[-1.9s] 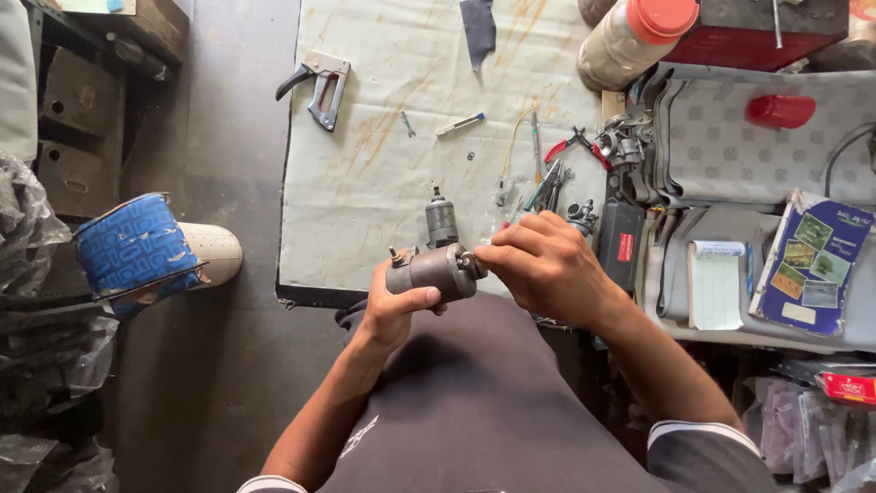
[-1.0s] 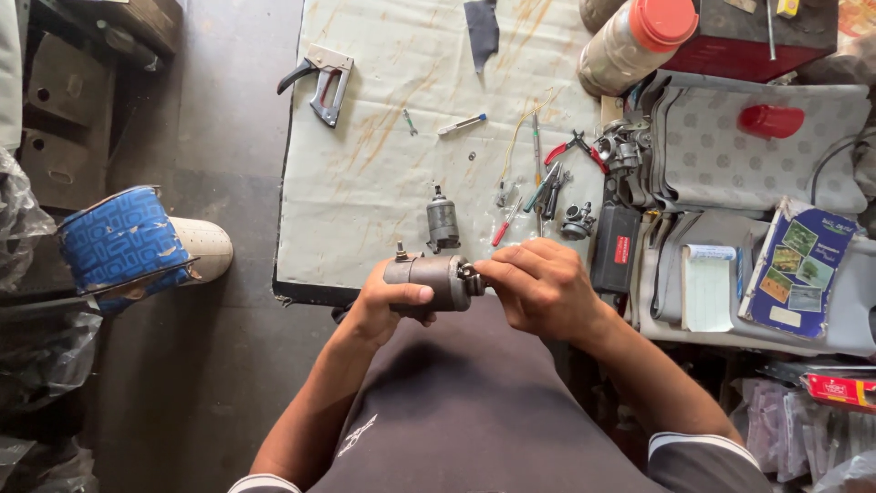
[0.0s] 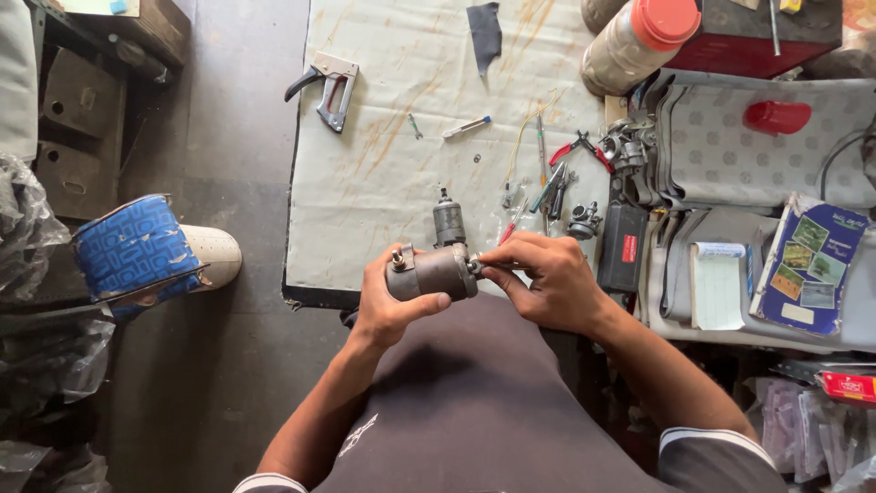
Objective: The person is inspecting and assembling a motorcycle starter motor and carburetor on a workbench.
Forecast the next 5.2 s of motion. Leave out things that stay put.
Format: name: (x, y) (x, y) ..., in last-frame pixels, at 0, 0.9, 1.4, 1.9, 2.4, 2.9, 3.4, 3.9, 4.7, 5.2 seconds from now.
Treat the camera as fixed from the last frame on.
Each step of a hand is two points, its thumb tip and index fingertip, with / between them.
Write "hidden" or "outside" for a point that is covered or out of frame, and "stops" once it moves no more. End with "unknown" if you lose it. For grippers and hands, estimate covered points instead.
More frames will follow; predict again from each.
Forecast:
large grey starter motor: (431, 274) (428, 279) (408, 271) (400, 262) (397, 260) (406, 261) (409, 260) (408, 261) (407, 268) (413, 273)
small open-end wrench: (483, 264) (479, 272) (461, 263) (450, 259) (447, 263) (424, 269) (456, 262) (452, 262) (454, 271) (471, 288)
left hand: (446, 301)/(429, 265) (440, 306)/(425, 273) (420, 299)/(408, 262) (408, 292)/(403, 252) (401, 291)/(402, 249) (415, 295)/(412, 251) (410, 289)/(414, 250) (412, 292)/(412, 251) (413, 298)/(407, 256) (417, 304)/(412, 254)
right hand: (487, 273)/(484, 259) (481, 277)/(479, 264) (465, 271)/(462, 256) (454, 267)/(450, 249) (450, 271)/(450, 254) (437, 277)/(437, 263) (468, 269)/(464, 251) (456, 269)/(459, 252) (473, 269)/(475, 271) (468, 282)/(478, 278)

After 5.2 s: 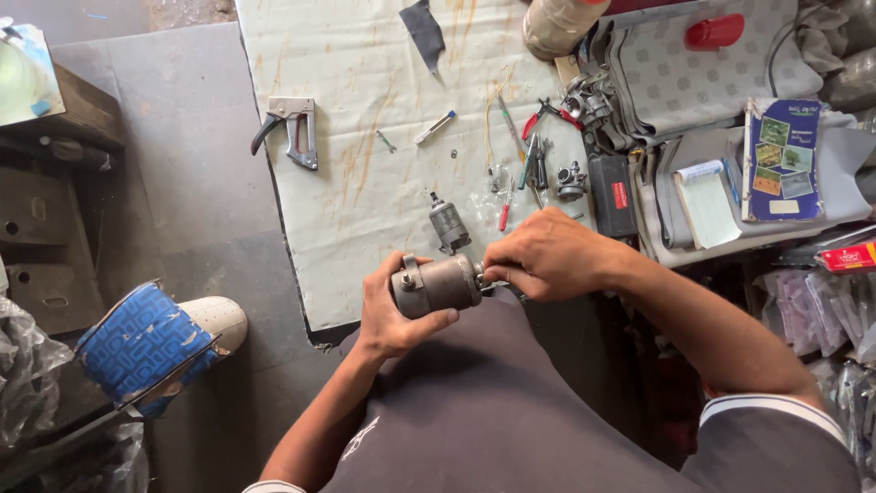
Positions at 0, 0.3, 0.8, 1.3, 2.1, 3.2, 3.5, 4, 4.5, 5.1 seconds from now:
large grey starter motor: (437, 286) (437, 284) (429, 281) (429, 281) (432, 279) (424, 281) (426, 282) (432, 286) (420, 273) (418, 274)
small open-end wrench: (498, 285) (496, 277) (475, 271) (474, 271) (480, 271) (471, 277) (475, 277) (483, 275) (463, 268) (462, 268)
left hand: (451, 315)/(429, 268) (452, 314)/(436, 270) (433, 308)/(431, 271) (434, 306)/(433, 275) (445, 307)/(430, 269) (434, 307)/(423, 274) (443, 310)/(420, 273) (447, 311)/(420, 268) (437, 302)/(417, 263) (440, 298)/(407, 258)
right hand: (494, 280)/(501, 274) (500, 276)/(501, 272) (494, 276)/(481, 260) (499, 283)/(480, 265) (500, 277)/(486, 260) (482, 284)/(475, 269) (484, 288)/(481, 269) (485, 281)/(484, 274) (479, 279)/(473, 263) (475, 278)/(470, 265)

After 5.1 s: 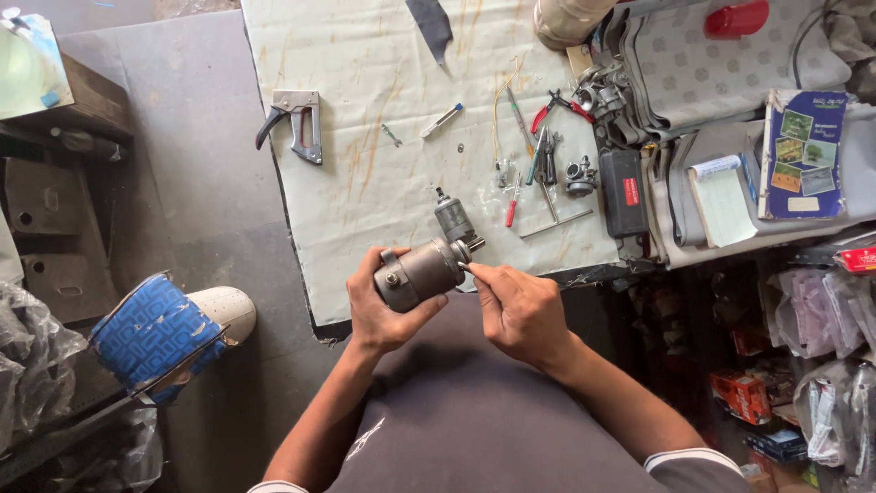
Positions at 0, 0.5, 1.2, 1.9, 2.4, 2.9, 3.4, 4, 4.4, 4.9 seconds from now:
large grey starter motor: (422, 273) (428, 271) (425, 275) (455, 292) (472, 305) (477, 295) stops
small open-end wrench: (465, 267) (470, 268) (495, 282) (511, 292) (527, 299) (537, 283) (531, 287) (529, 280) (540, 274) (530, 288)
left hand: (443, 297)/(410, 257) (442, 295)/(412, 248) (441, 301)/(422, 264) (466, 322)/(454, 283) (488, 333)/(467, 292) (495, 324)/(472, 283) (492, 326)/(471, 284) (500, 323)/(467, 283) (489, 318)/(466, 280) (490, 325)/(469, 283)
right hand: (478, 277)/(474, 264) (481, 276)/(473, 263) (482, 277)/(481, 264) (534, 295)/(519, 286) (537, 293)/(535, 288) (543, 278)/(543, 273) (539, 284)/(536, 281) (534, 283)/(530, 274) (545, 276)/(545, 265) (552, 277)/(535, 282)

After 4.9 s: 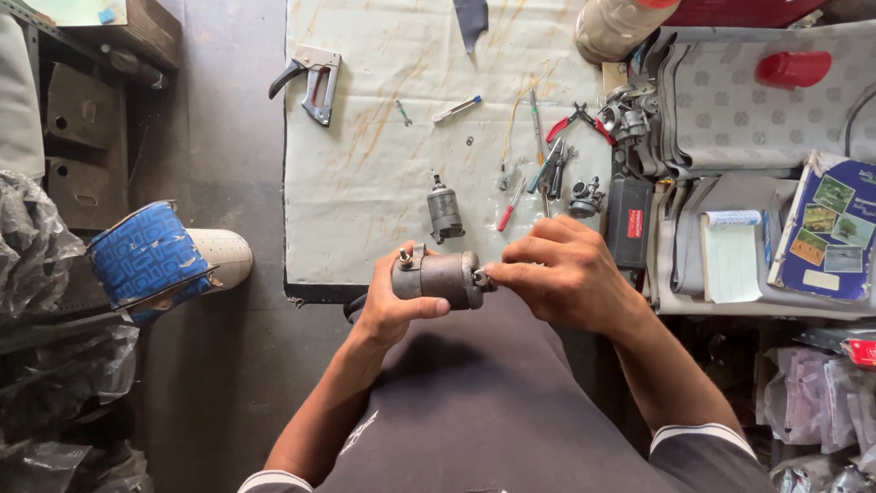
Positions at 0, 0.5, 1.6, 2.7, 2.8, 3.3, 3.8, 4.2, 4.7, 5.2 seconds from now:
large grey starter motor: (438, 278) (438, 281) (441, 283) (428, 279) (427, 276) (416, 270) (413, 268) (419, 276) (422, 278) (422, 286)
small open-end wrench: (487, 278) (493, 279) (490, 283) (475, 278) (474, 276) (463, 266) (471, 262) (461, 267) (461, 271) (461, 281)
left hand: (445, 309)/(440, 265) (445, 312)/(441, 269) (447, 315)/(445, 268) (435, 311)/(433, 265) (437, 309)/(427, 265) (428, 302)/(416, 256) (416, 297)/(413, 256) (420, 302)/(423, 267) (422, 300)/(427, 271) (422, 312)/(428, 278)
right hand: (516, 273)/(492, 272) (500, 280)/(501, 270) (496, 286)/(501, 277) (479, 283)/(485, 271) (478, 279)/(483, 267) (472, 273)/(470, 256) (488, 264)/(478, 257) (491, 269)/(466, 264) (498, 278)/(466, 267) (496, 277)/(471, 270)

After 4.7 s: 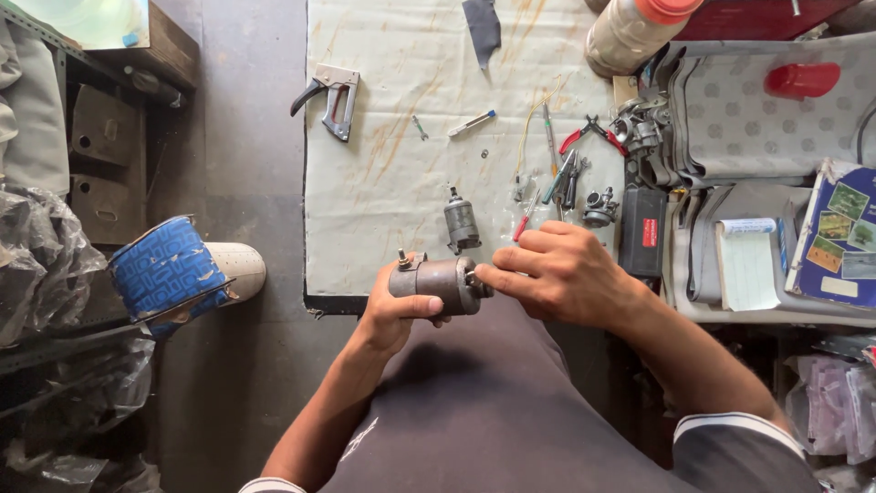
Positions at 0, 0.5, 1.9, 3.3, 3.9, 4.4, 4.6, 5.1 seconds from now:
large grey starter motor: (435, 283) (436, 291) (425, 273) (381, 242) (421, 232) (447, 251) (441, 248) (430, 240)
small open-end wrench: (475, 275) (475, 285) (519, 227) (409, 234) (481, 210) (490, 200) (472, 208) (450, 248)
left hand: (436, 305)/(440, 277) (437, 316)/(441, 283) (403, 290)/(432, 251) (347, 244)/(394, 226) (409, 260)/(408, 225) (435, 293)/(456, 224) (449, 280)/(453, 236) (448, 269)/(439, 217)
right hand: (512, 282)/(481, 271) (510, 281)/(485, 274) (529, 246)/(527, 232) (439, 264)/(417, 230) (486, 218)/(472, 217) (490, 207)/(482, 206) (471, 214)/(472, 206) (479, 259)/(456, 242)

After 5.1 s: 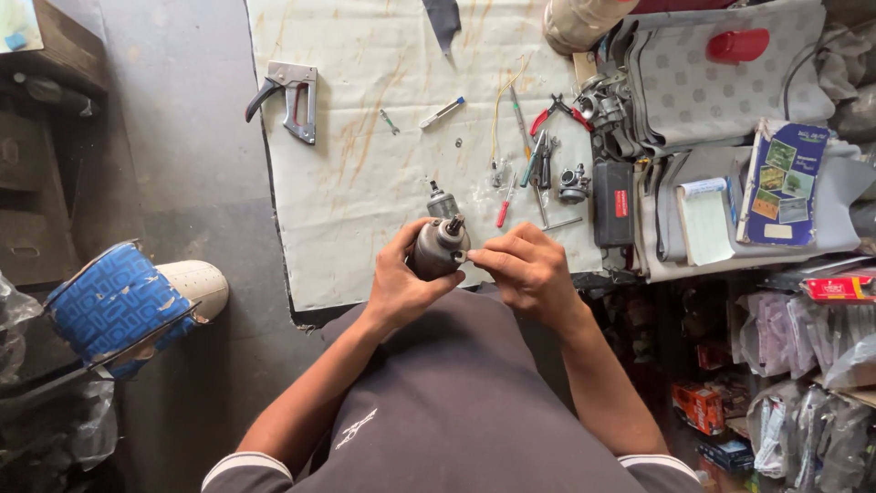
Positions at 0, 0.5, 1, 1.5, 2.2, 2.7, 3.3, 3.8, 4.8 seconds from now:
large grey starter motor: (437, 248) (427, 244) (424, 240) (423, 244) (414, 244) stops
small open-end wrench: (465, 256) (453, 252) (473, 267) (457, 252) (443, 251) stops
left hand: (460, 274)/(441, 224) (451, 262)/(421, 213) (452, 256)/(416, 209) (449, 266)/(423, 215) (441, 257)/(409, 214) (444, 270)/(418, 220) (443, 270)/(417, 222) (442, 248)/(403, 209) (444, 260)/(409, 213)
right hand: (492, 263)/(474, 251) (476, 269)/(461, 251) (470, 268)/(473, 258) (478, 258)/(467, 247) (452, 272)/(447, 253) (470, 261)/(457, 251) (478, 261)/(452, 250) (456, 263)/(453, 246) (469, 260)/(452, 246)

